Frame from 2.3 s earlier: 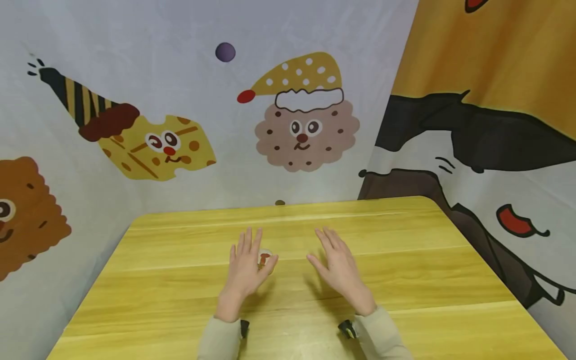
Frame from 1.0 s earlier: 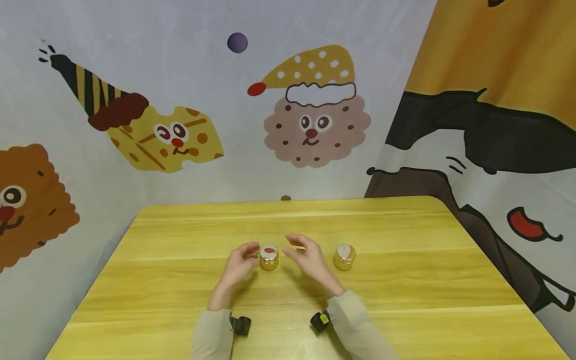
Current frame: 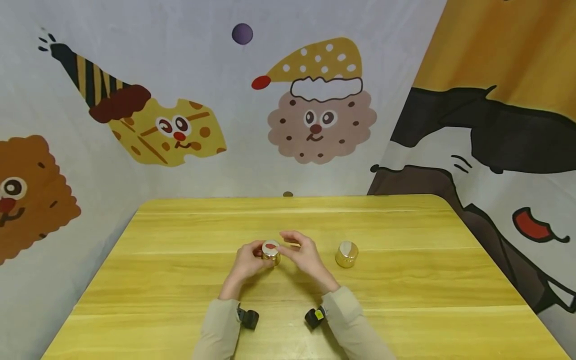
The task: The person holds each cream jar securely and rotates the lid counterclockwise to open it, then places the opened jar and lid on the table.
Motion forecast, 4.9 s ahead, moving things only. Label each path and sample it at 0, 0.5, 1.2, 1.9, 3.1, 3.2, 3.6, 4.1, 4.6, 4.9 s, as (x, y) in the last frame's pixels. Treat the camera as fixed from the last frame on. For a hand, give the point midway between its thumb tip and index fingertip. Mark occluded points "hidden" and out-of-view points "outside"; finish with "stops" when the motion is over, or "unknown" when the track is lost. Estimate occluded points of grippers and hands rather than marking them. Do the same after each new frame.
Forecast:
gold cream jar: (271, 257) (271, 256) (280, 244) (297, 238) (305, 241) stops
gold lid with white lining: (270, 247) (271, 246) (280, 235) (299, 226) (308, 229) stops
left hand: (272, 254) (273, 254) (282, 242) (300, 235) (309, 239) stops
right hand: (280, 242) (285, 240) (295, 232) (308, 225) stops

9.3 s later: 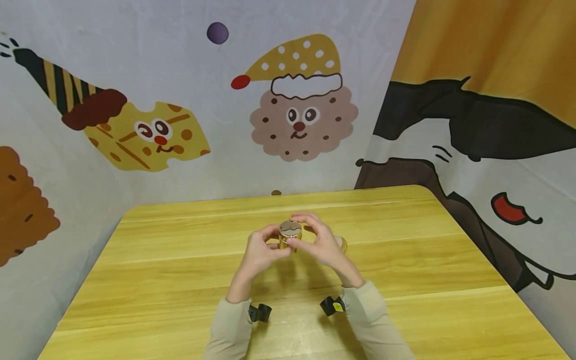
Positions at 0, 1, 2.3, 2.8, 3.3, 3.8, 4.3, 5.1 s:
gold cream jar: (286, 241) (281, 239) (262, 240) stops
gold lid with white lining: (291, 229) (294, 227) (317, 228) (330, 232) (344, 236) (353, 236) (360, 240) (368, 245)
left hand: (292, 239) (285, 240) (263, 242) stops
right hand: (291, 232) (294, 228) (316, 230) (329, 234) (345, 238) (353, 240) (359, 242) (367, 246)

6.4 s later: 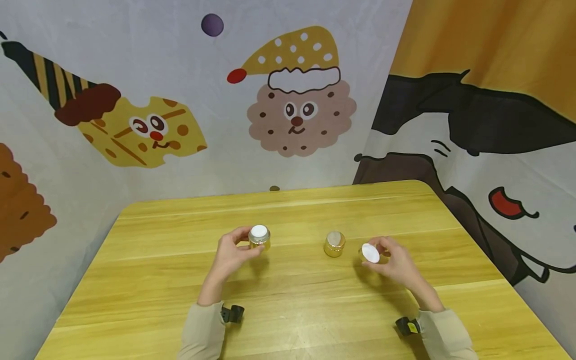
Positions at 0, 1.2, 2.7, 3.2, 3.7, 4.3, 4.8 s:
gold cream jar: (259, 237) (259, 237) (256, 241) (255, 244) (253, 248) (253, 252) (253, 253)
gold lid with white lining: (370, 253) (367, 268) stops
left hand: (260, 240) (260, 240) (258, 243) (257, 246) (254, 251) (253, 255) (254, 256)
right hand: (368, 258) (366, 273) stops

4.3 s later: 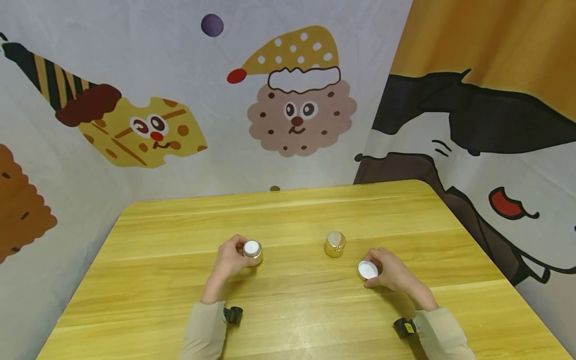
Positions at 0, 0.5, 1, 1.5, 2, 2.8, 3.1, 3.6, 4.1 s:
left hand: (253, 255) (254, 257) (255, 258) (255, 257) (260, 247) (296, 238) (309, 240) (324, 244) (332, 245)

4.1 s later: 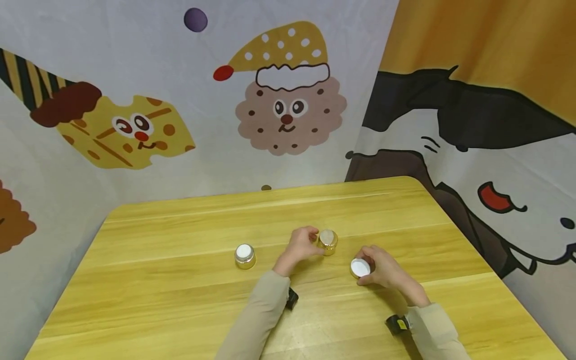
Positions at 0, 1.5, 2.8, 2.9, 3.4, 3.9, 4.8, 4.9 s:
gold cream jar with lid: (328, 242) (321, 240) (298, 228) (296, 227) (292, 226) stops
left hand: (324, 244) (324, 246) (299, 234) (298, 233) (294, 232) unknown
right hand: (358, 275) (359, 275) (358, 274) (358, 274) (351, 262) (340, 251) (311, 227) (308, 226)

